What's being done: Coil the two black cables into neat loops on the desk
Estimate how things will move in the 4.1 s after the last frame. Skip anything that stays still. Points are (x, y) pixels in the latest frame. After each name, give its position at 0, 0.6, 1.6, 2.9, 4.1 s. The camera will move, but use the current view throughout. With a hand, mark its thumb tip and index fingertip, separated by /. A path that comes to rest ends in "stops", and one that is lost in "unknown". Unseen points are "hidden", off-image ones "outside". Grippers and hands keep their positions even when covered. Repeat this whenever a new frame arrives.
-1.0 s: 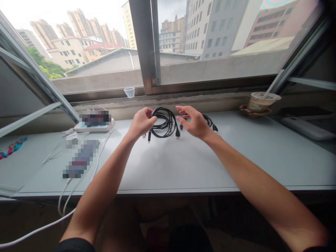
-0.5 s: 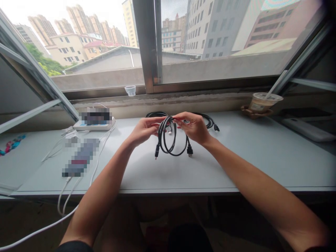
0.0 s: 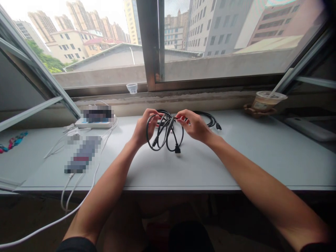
black HDMI cable: (164, 132) (165, 130) (166, 131) (165, 139) (163, 138)
left hand: (160, 117)/(158, 117) (139, 105)/(141, 106) (131, 106)/(133, 101) (166, 120)/(161, 121) (169, 122)/(168, 113)
right hand: (178, 121)/(174, 118) (188, 120)/(183, 119) (194, 111)/(197, 112) (174, 133)/(171, 136) unknown

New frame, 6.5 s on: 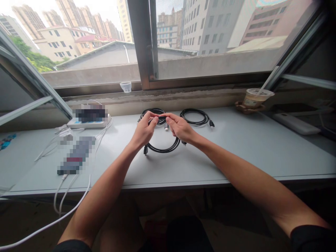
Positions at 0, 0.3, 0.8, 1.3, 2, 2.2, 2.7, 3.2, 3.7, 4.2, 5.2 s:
black HDMI cable: (162, 136) (160, 139) (174, 125) (182, 121) (193, 114) stops
black HDMI cable: (154, 115) (154, 115) (154, 115) (154, 115) (154, 114) (156, 114) (170, 128) (155, 130) (155, 126) (149, 118) (149, 121)
left hand: (157, 118)/(158, 119) (154, 122)/(156, 122) (156, 121)/(156, 119) (146, 116)/(148, 117) (146, 111)/(145, 111) (151, 110)/(153, 109) (160, 119)/(168, 115) (154, 115)/(150, 115) (129, 104)/(132, 104) (102, 102)/(107, 102) (115, 102)/(115, 101)
right hand: (165, 118)/(159, 117) (163, 126)/(157, 118) (174, 114)/(171, 112) unknown

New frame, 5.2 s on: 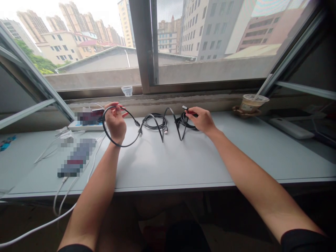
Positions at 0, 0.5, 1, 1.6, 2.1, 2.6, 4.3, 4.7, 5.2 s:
black HDMI cable: (151, 125) (154, 126) (158, 137) (154, 137) (159, 121) (168, 128) (181, 123) (194, 118) (193, 118)
left hand: (118, 105)/(118, 105) (131, 107)/(130, 109) (165, 127)/(158, 120) (161, 130)/(161, 114) (146, 118)/(145, 122) (154, 126)/(159, 124) (161, 125)/(161, 121) (156, 127)/(159, 127) (147, 124)/(146, 118)
right hand: (187, 115)/(185, 113) (184, 118)/(179, 118) (168, 132)/(164, 135) (171, 134)/(176, 140) (173, 119)/(170, 116) (174, 114)/(170, 111) (183, 111)/(181, 109) (200, 112)/(201, 110) unknown

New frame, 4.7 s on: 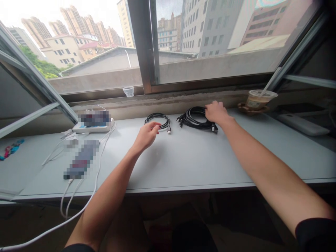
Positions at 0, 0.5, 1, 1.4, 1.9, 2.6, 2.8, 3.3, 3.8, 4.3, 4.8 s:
thinner black HDMI cable: (158, 122) (158, 122) (162, 125) (169, 136) (164, 134) (159, 129) (159, 128) (158, 131) stops
left hand: (159, 126)/(162, 127) (150, 123)/(148, 118) (152, 123)/(153, 122) (155, 126)/(164, 122) (150, 112)/(150, 114) (136, 108)/(131, 102) (131, 106)/(130, 101) (114, 106)/(116, 101) (134, 108)/(132, 102) (142, 112)/(141, 109) (142, 112)/(141, 109)

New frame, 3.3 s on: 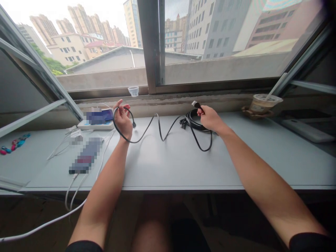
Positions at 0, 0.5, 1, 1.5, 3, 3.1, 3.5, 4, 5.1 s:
thinner black HDMI cable: (162, 131) (163, 133) (162, 131) (162, 131) (162, 139) (168, 137) (168, 119) (168, 125) (167, 132)
left hand: (120, 105)/(122, 100) (139, 108)/(137, 101) (146, 112)/(145, 108) (147, 112)/(145, 109) (167, 124)/(170, 122) (166, 124)/(170, 122) (148, 115)/(149, 112) (159, 125)/(156, 121) (163, 118)/(166, 119)
right hand: (196, 113)/(198, 115) (188, 115)/(186, 112) (185, 115)/(188, 115) (184, 117)/(187, 117) (168, 136)/(174, 141) unknown

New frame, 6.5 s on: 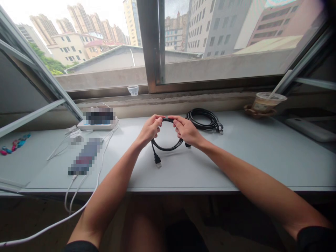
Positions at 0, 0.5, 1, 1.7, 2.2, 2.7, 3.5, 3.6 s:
black HDMI cable: (203, 118) (203, 118) (203, 118) (203, 118) (201, 116) (201, 109) (164, 134) (165, 135)
thinner black HDMI cable: (167, 135) (165, 135) (162, 132) (170, 133) (168, 120) (163, 117) stops
right hand: (172, 121)/(167, 118) (172, 126)/(175, 126) (173, 126)/(176, 130) (174, 121)/(170, 118) (210, 114)/(210, 113) (208, 99)/(208, 95) (172, 126)/(167, 119) (173, 125)/(168, 121)

